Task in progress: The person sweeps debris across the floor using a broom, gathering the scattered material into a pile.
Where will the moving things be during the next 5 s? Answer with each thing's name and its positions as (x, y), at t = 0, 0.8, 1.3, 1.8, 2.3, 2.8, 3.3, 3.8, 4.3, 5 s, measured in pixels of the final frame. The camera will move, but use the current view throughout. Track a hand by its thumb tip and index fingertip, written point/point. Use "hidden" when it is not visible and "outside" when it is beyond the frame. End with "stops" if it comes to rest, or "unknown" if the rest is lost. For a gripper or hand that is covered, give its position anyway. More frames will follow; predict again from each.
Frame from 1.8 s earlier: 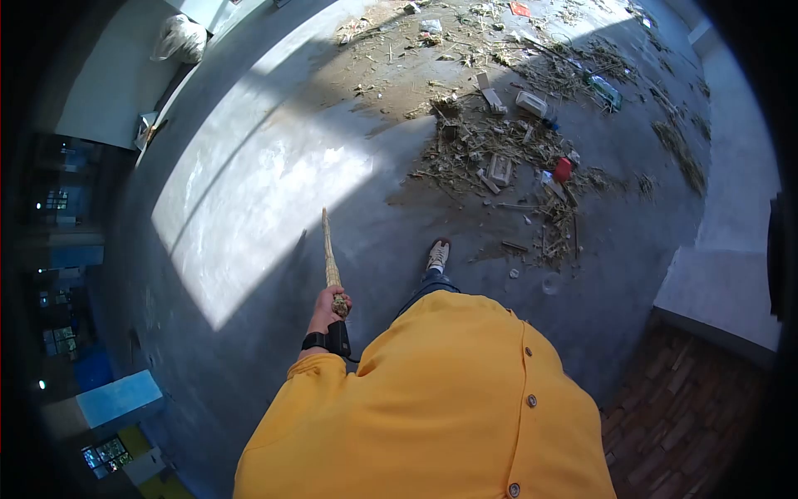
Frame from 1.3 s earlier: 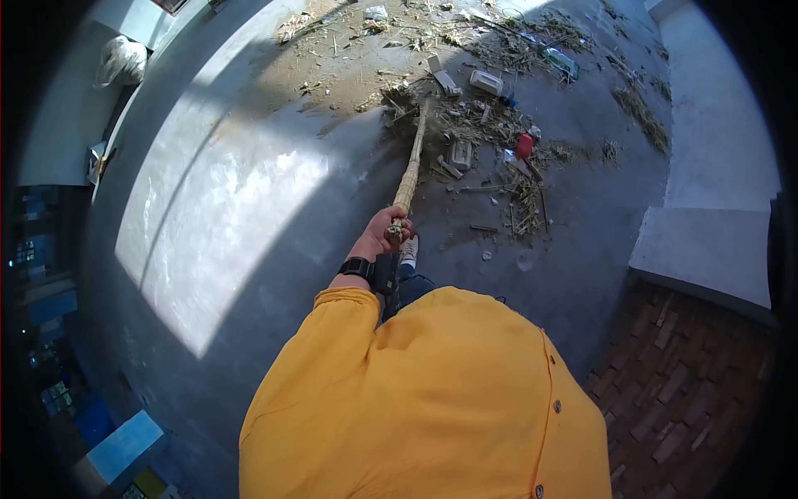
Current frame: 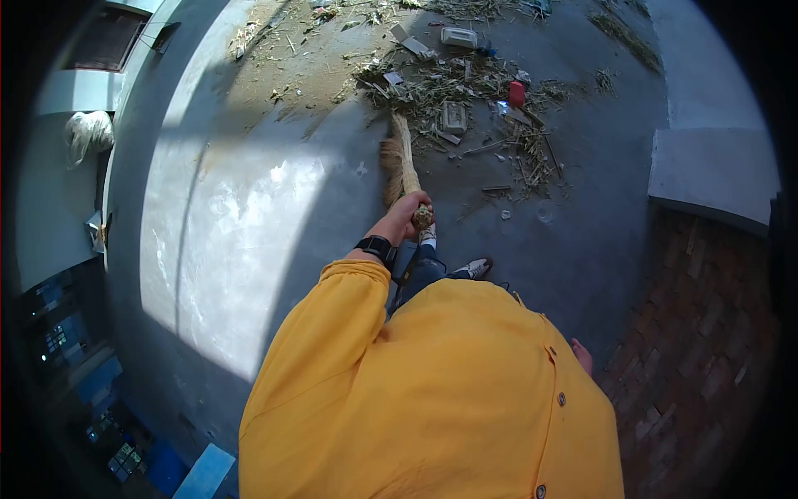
straw broom: (404, 166) (325, 229) (371, 160) (375, 133) (438, 290) (425, 299) (361, 145) (381, 238) (355, 156) (369, 222)
clear plastic food tray: (454, 116) (454, 116) (454, 116) (454, 116) (454, 116) (454, 116) (441, 49) (442, 32) stops
left hand: (427, 200)/(425, 202) (331, 271)/(331, 272) (392, 187)/(389, 190) (359, 164)/(361, 168) (387, 303)/(386, 303) (402, 284)/(403, 289) (333, 193)/(334, 196) (332, 249)/(335, 253) (318, 161)/(326, 170) (324, 224)/(331, 233)
right hand: (577, 345)/(574, 338) (564, 290)/(559, 283) (558, 340)/(556, 332) (501, 373)/(500, 367) (417, 417)/(417, 411) (408, 437)/(412, 432) (403, 422)/(407, 416) (401, 412)/(407, 405) (377, 415)/(381, 409) (379, 400)/(385, 394)

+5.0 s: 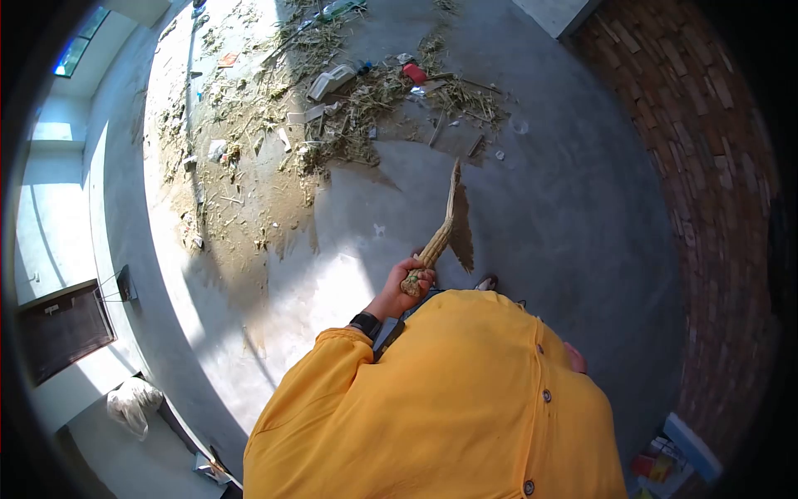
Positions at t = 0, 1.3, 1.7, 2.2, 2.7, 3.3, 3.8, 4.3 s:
straw broom: (448, 230) (498, 202) (506, 169) (526, 135) (608, 149) (505, 78) (563, 138) (546, 153)
red plastic container: (414, 74) (414, 74) (414, 74) (414, 74) (414, 74) (504, 39) (414, 71) (414, 71)
left hand: (419, 263)/(429, 265) (470, 230)/(468, 233) (461, 176)/(470, 182) (518, 178)/(522, 182) (593, 152)/(595, 159) (500, 103)/(502, 108) (542, 168)/(545, 175) (513, 160)/(519, 163)
right hand: (569, 348)/(567, 342) (579, 305)/(575, 302) (619, 286)/(614, 284) (618, 274)/(613, 274) (623, 303)/(618, 301) (624, 284)/(617, 286) (627, 271)/(621, 267) (627, 308)/(623, 310)

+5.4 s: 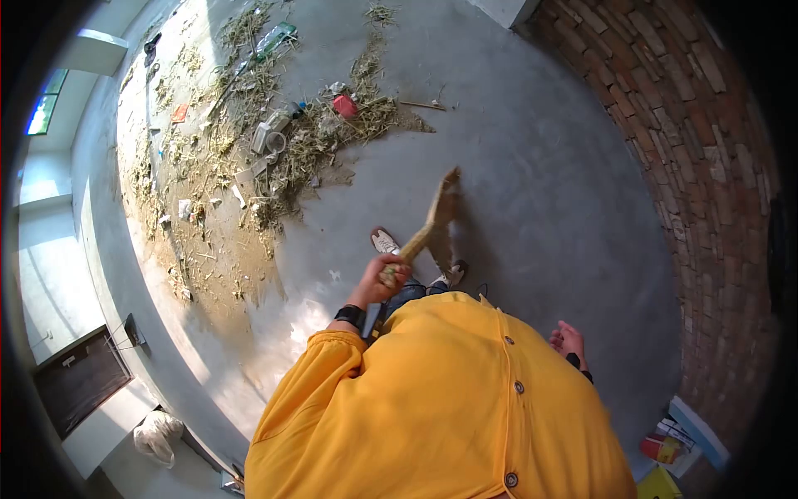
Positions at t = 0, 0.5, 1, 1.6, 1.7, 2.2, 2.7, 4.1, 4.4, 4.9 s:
straw broom: (431, 226) (311, 174) (355, 203) (252, 175) (263, 175) (378, 121) (488, 90) (428, 84) (384, 90) (355, 69)
whitish plastic food box: (277, 122) (277, 122) (277, 122) (228, 107) (268, 113) stops
clear plastic food tray: (261, 138) (261, 138) (261, 138) (206, 119) (245, 124) stops
left hand: (395, 259)/(399, 263) (316, 248)/(326, 243) (324, 240)/(333, 244) (273, 221)/(279, 221) (270, 221)/(279, 218) (357, 178)/(360, 184) (472, 107)/(471, 113) (398, 113)/(401, 120) (357, 116)/(365, 118) (340, 121)/(346, 126)
right hand: (564, 329)/(561, 323) (542, 305)/(538, 300) (533, 286)/(530, 280) (520, 267)/(519, 262) (521, 265)/(519, 261) (544, 179)/(538, 177) (599, 222)/(594, 224) (579, 220)/(575, 222) (585, 211)/(582, 216) (574, 182)/(570, 185)

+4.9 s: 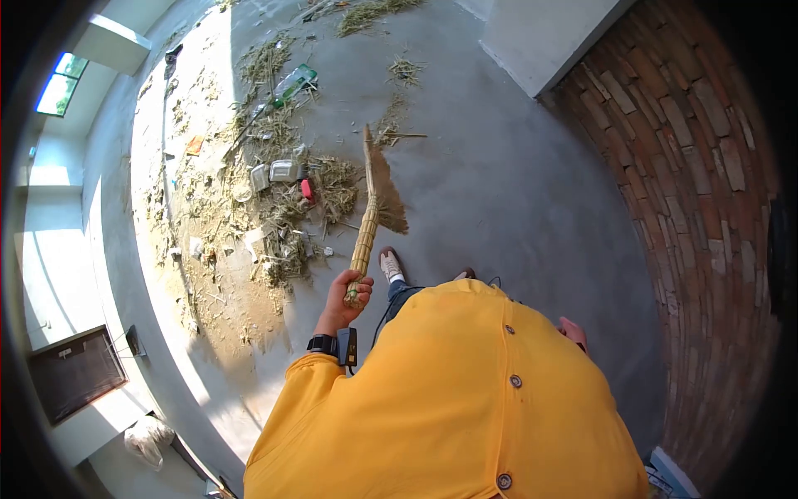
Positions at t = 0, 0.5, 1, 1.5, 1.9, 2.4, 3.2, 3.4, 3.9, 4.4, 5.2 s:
straw broom: (374, 210) (486, 254) (414, 220) (446, 236) (352, 228) (369, 208) (304, 192) (310, 177) (372, 93) (499, 124) (437, 126)
left hand: (358, 274)/(363, 276) (454, 275)/(451, 277) (392, 250)/(401, 255) (416, 273)/(422, 278) (333, 257)/(344, 257) (350, 252)/(358, 257) (293, 242)/(302, 245) (286, 232)/(295, 233) (368, 143)/(378, 134) (315, 196)/(315, 194) (339, 247)/(335, 242)
right hand: (565, 321)/(561, 319) (577, 345)/(573, 341) (578, 337)/(573, 339) (569, 316)/(565, 312) (564, 319)/(561, 314) (547, 318)/(544, 316) (529, 303)/(527, 298) (515, 241)/(512, 235) (382, 136)/(372, 151) (506, 150)/(504, 157) (460, 158)/(458, 162)

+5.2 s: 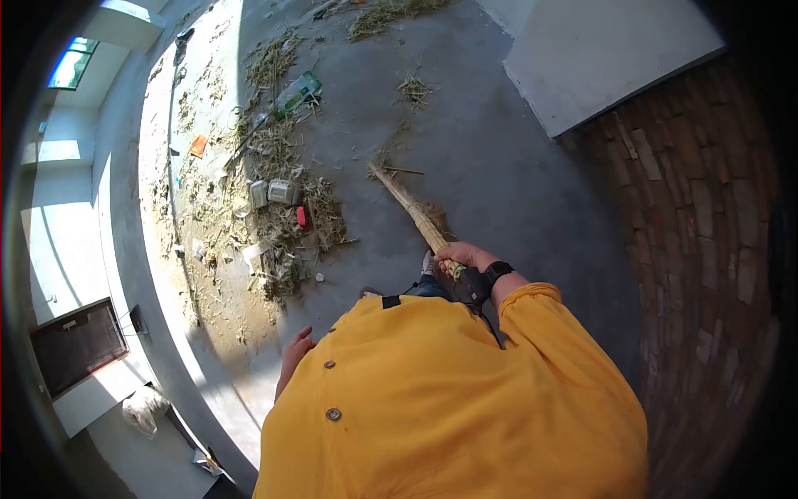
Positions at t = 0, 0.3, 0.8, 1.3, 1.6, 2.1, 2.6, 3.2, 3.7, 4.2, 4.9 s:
straw broom: (419, 216) (421, 197) (496, 204) (298, 218) (357, 184) (449, 205) (307, 213) (490, 174) (416, 161) (319, 127) (468, 72)
red plastic container: (302, 217) (302, 217) (302, 217) (302, 217) (302, 217) (302, 217) (282, 227) (286, 222) stops
whitish plastic food box: (282, 192) (282, 192) (282, 192) (282, 192) (282, 192) (282, 192) (254, 203) (278, 190) stops
clear plastic food tray: (258, 193) (258, 193) (258, 193) (258, 193) (258, 193) (258, 193) (233, 205) (258, 194) stops
left hand: (309, 341)/(308, 328) (306, 338)/(306, 326) (302, 367)/(303, 359) (298, 369)/(298, 360) (304, 369)/(304, 361) (302, 378)/(302, 370) (305, 372)/(304, 364) (310, 349)/(311, 346) (240, 270)/(243, 263) (241, 246)/(248, 242) (269, 247)/(274, 242)
right hand: (435, 259)/(435, 260) (446, 264)/(449, 258) (470, 233)/(471, 236) (352, 255)/(357, 254) (402, 238)/(404, 232) (440, 252)/(443, 256) (356, 253)/(360, 252) (489, 199)/(491, 205) (401, 204)/(405, 208) (351, 170)/(356, 170) (472, 91)/(474, 97)

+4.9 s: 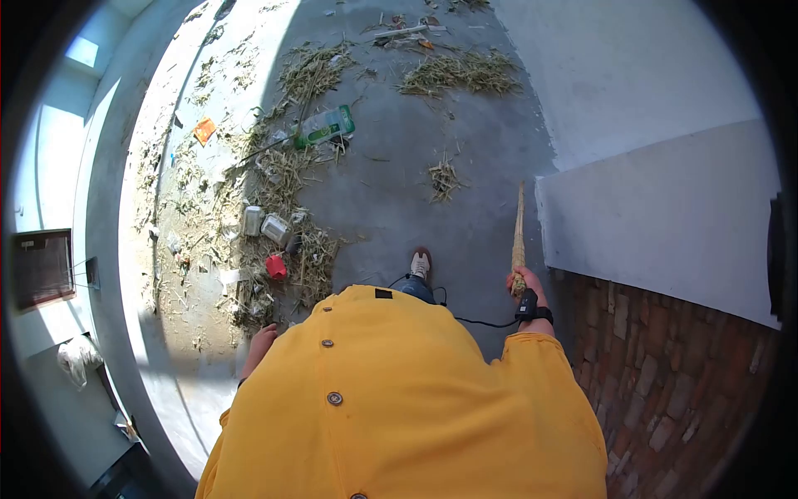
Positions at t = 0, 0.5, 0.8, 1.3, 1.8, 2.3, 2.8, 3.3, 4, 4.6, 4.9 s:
straw broom: (519, 245) (430, 210) (445, 195) (549, 232) (451, 197) (442, 165) (524, 176) (400, 171) (501, 163) (438, 123) (428, 100)
left hand: (272, 333)/(275, 325) (291, 342)/(289, 336) (294, 326)/(292, 319) (301, 327)/(299, 321) (311, 352)/(309, 347) (315, 350)/(316, 347) (317, 363)/(319, 361) (324, 364)/(325, 361) (326, 301)/(325, 302) (289, 196)/(289, 194) (303, 174)/(303, 174)
right hand: (514, 267)/(512, 271) (449, 263)/(450, 263) (466, 272)/(467, 267) (536, 258)/(536, 263) (448, 247)/(448, 252) (454, 218)/(457, 222) (509, 194)/(509, 199) (436, 216)/(438, 219) (506, 207)/(507, 213) (450, 160)/(452, 165) (470, 138)/(473, 142)

